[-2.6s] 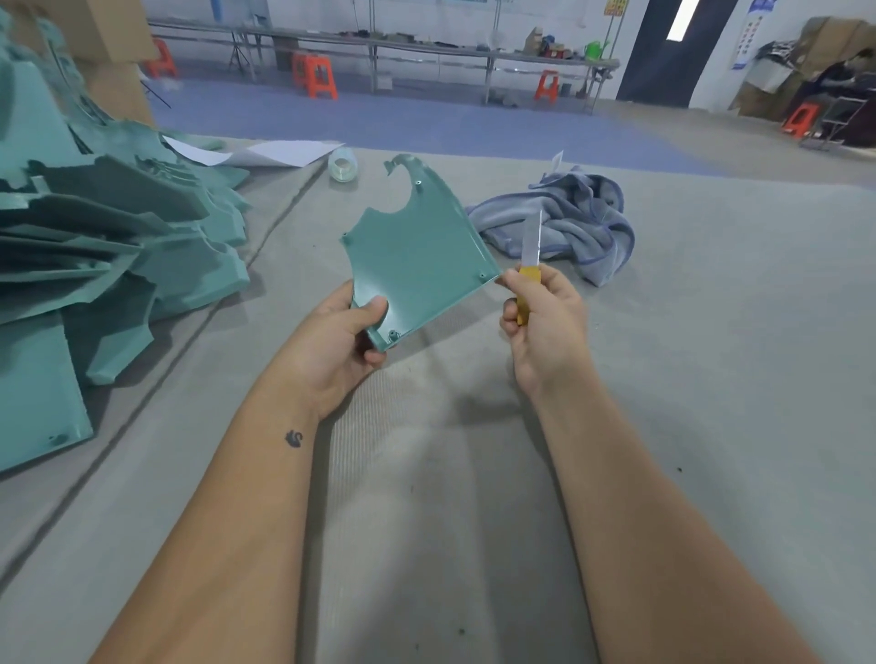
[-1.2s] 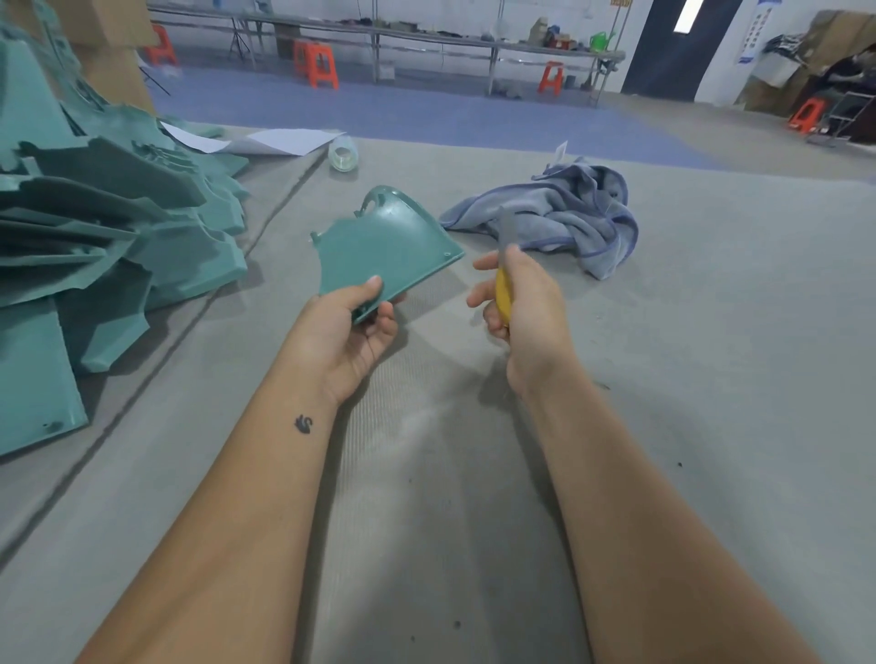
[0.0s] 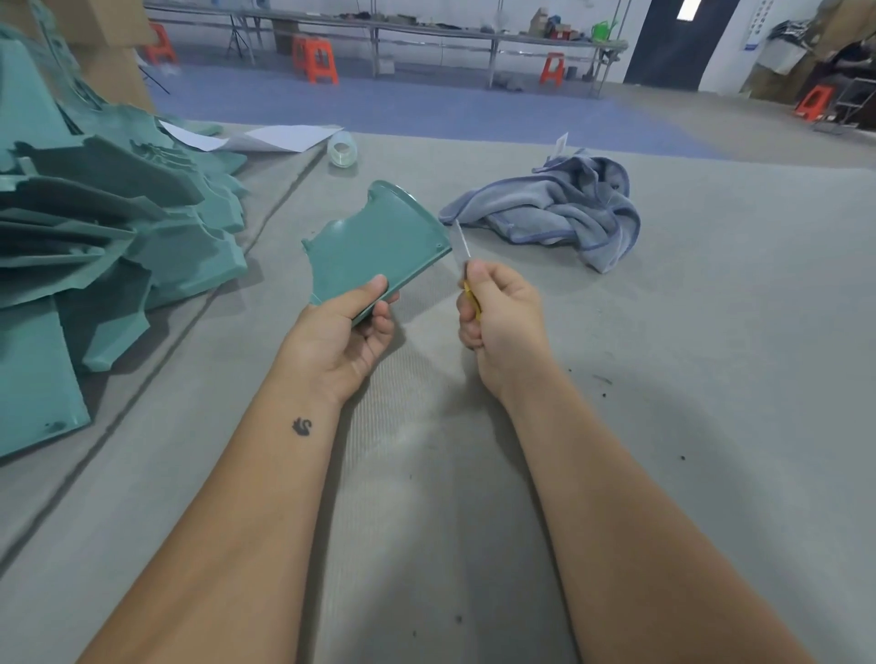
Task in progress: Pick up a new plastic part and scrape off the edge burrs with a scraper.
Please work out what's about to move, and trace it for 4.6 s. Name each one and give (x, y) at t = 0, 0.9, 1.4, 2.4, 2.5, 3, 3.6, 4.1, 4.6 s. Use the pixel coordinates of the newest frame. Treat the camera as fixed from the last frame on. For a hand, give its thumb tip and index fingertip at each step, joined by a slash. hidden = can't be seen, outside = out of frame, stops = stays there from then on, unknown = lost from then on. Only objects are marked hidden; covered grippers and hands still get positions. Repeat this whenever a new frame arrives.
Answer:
green plastic panel with curved arm: (376, 249) (374, 251) (377, 249) (388, 249) (390, 247) (391, 248) (419, 237) (369, 244) (472, 284)
yellow-handled scraper: (468, 268) (428, 298) (481, 276) (499, 272) (506, 268) (524, 272) (524, 274) (465, 303) (479, 305)
left hand: (388, 283)/(383, 275) (387, 282)/(384, 279) (384, 283)/(378, 280) (390, 290)/(382, 280) (391, 293)/(383, 276) (396, 296)/(385, 271) (414, 298)/(405, 274) (364, 293)/(370, 266) (438, 282)/(445, 312)
right hand: (469, 265)/(463, 284) (441, 280)/(438, 300) (485, 262)/(476, 280) (518, 254)/(487, 270) (528, 241)/(493, 264) (478, 280)/(515, 284) (486, 297)/(514, 288) (477, 290)/(476, 294) (507, 300)/(507, 257)

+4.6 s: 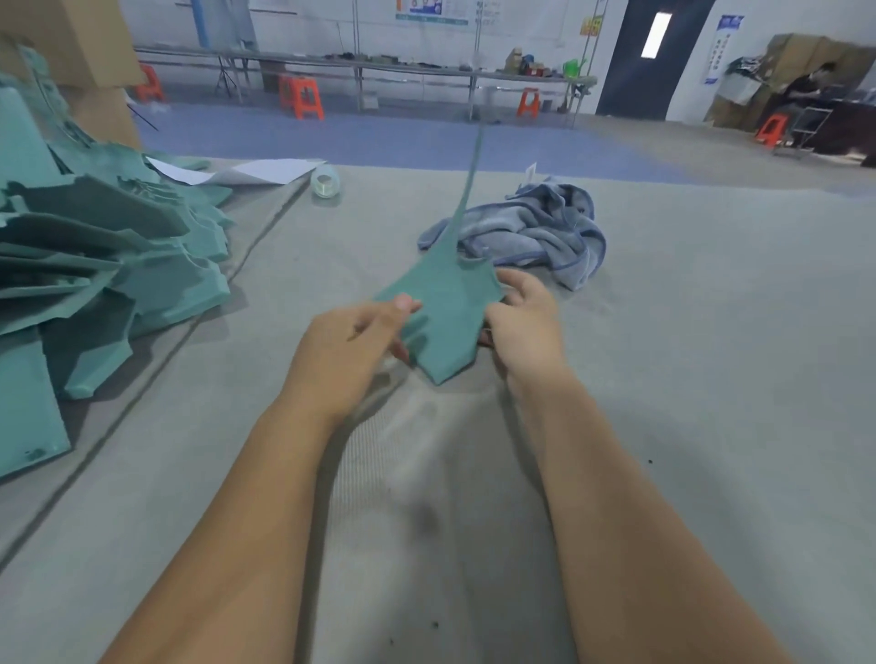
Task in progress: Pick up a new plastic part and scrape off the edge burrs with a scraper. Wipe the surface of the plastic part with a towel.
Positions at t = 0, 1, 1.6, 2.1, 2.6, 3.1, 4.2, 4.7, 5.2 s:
green plastic panel with curved arm: (446, 304) (397, 330) (353, 328) (345, 295) (391, 308) (324, 274) (413, 389) (410, 327) (379, 333)
yellow-handled scraper: (471, 326) (539, 338) stops
blue-gray towel: (534, 230) (521, 223) (512, 275) (483, 279) (516, 278) (461, 283) (517, 283) (540, 281) (506, 282)
left hand: (411, 302)/(420, 331) (357, 303)/(350, 297) (339, 323)/(349, 301) (318, 287)/(368, 293) (337, 271)/(363, 264) (312, 286)/(351, 282) (391, 354)/(419, 341) (397, 270)/(417, 275) (373, 293)/(380, 283)
right hand: (482, 318)/(480, 278) (600, 217)/(595, 219) (376, 328)/(374, 300) (338, 329)/(324, 304) (444, 306)/(441, 312) (323, 337)/(317, 297) (405, 288)/(397, 275) (469, 269)/(456, 271) (404, 273)/(420, 219)

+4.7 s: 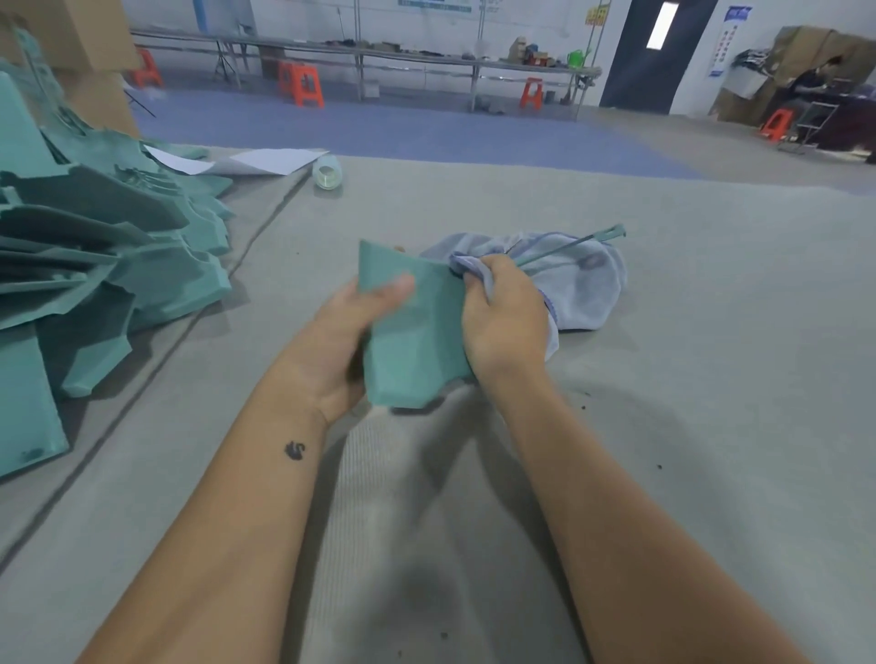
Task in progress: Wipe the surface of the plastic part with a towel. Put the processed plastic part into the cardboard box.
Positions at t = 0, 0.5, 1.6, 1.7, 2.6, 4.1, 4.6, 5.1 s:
green plastic panel with curved arm: (418, 326) (386, 332) (386, 325) (388, 320) (349, 284) outside hidden hidden
blue-gray towel: (552, 281) (518, 281) (534, 281) (540, 280) (529, 281) hidden (468, 295) (515, 288)
left hand: (406, 268)/(425, 273) (380, 291)/(387, 280) (380, 297)/(390, 275) (379, 299)/(388, 278) (321, 278)/(331, 265) outside unknown
right hand: (478, 267)/(464, 268) (412, 271)/(429, 215) (406, 297)/(421, 290) (429, 284)/(436, 282) (453, 307)/(437, 303) outside unknown

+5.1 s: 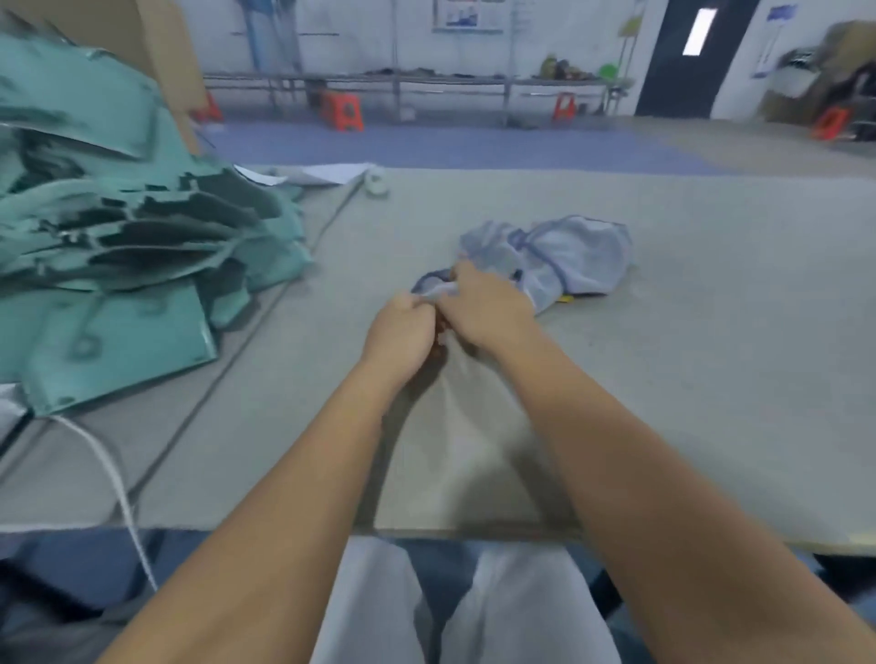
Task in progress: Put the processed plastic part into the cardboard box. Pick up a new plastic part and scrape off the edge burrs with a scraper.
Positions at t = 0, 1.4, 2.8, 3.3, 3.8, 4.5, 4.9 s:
yellow-handled scraper: (564, 298) (564, 298) (546, 291) (544, 289) (498, 248) (496, 253) (508, 256)
blue-gray towel: (537, 260) (536, 246) (549, 209) (557, 216) stops
green plastic panel with curved arm: hidden (214, 183) (449, 266) (436, 223) (406, 220) (454, 226) (452, 216)
left hand: (434, 305)/(447, 326) (278, 181)/(289, 172) (369, 280)/(368, 244) (370, 261)/(372, 246) (441, 279)/(450, 271) (451, 286)/(439, 282) (434, 281)/(434, 298)
right hand: (444, 288)/(457, 282) (452, 281)/(450, 296) (568, 265)/(561, 247) (551, 295)/(564, 292) (494, 253)/(483, 263) (508, 245)/(480, 259) (504, 255)/(502, 257)

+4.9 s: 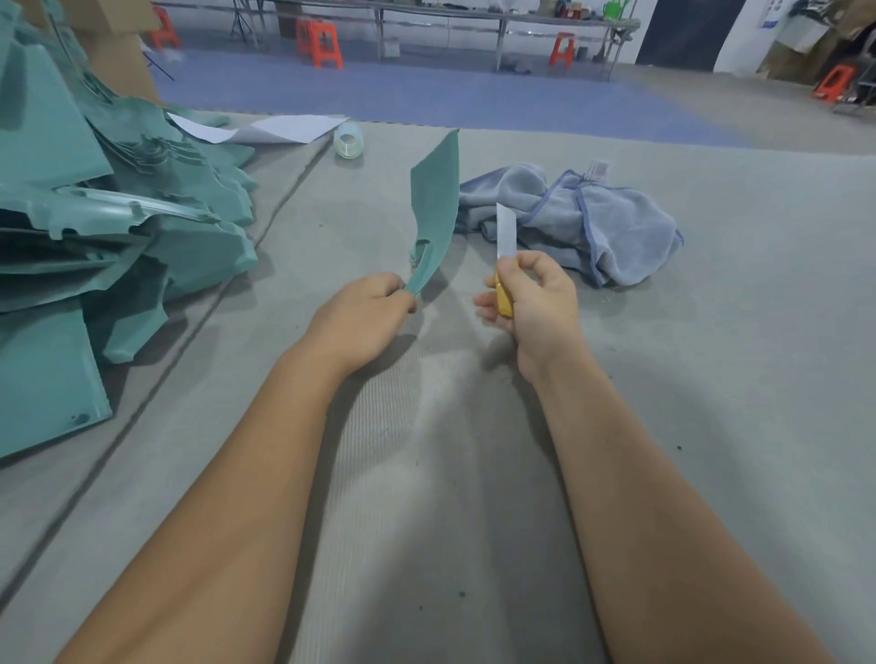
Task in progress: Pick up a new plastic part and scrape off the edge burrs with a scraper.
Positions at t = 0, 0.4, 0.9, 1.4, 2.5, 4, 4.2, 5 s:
yellow-handled scraper: (505, 268) (454, 268) (438, 291) (448, 274) (457, 276) (434, 289) (439, 288) (447, 273)
green plastic panel with curved arm: (434, 208) (418, 196) (430, 203) (438, 206) (445, 228) (435, 225) (438, 224) (448, 219)
left hand: (409, 294)/(409, 312) (396, 283)/(406, 304) (389, 290)/(397, 314) (389, 293)/(392, 314) (363, 304)/(353, 330) (386, 279)/(390, 306) (389, 277)/(392, 305) (379, 285)/(388, 307)
right hand: (500, 262)/(497, 264) (463, 268)/(444, 292) (440, 287)/(449, 314) (456, 275)/(457, 300) (469, 270)/(468, 292) (442, 281)/(443, 303) (444, 278)/(447, 302) (454, 261)/(451, 275)

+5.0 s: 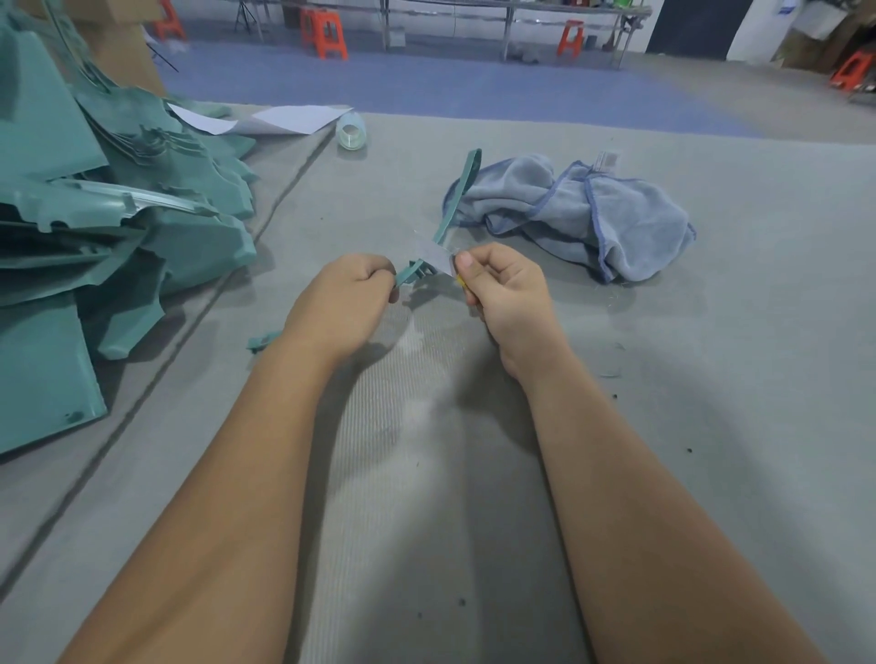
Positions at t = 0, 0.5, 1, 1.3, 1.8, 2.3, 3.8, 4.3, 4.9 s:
yellow-handled scraper: (450, 268) (442, 268) (434, 263) (441, 254) (546, 226) (484, 220) (490, 203) (489, 209) (505, 200)
green plastic panel with curved arm: (452, 212) (448, 211) (441, 210) (447, 211) (446, 226) (448, 226) (457, 233) stops
left hand: (380, 280)/(390, 304) (376, 282)/(386, 304) (372, 280)/(384, 304) (377, 276)/(388, 303) (410, 264)/(378, 301) (407, 262)/(411, 258) (421, 266)/(400, 294) (415, 267)/(400, 306) (412, 262)/(400, 295)
right hand: (458, 256)/(455, 271) (450, 256)/(445, 270) (444, 252)/(442, 272) (450, 245)/(447, 268) (524, 204)/(516, 220) (491, 228)/(492, 248) (498, 205)/(497, 221) (495, 206)/(497, 223) (518, 200)/(507, 215)

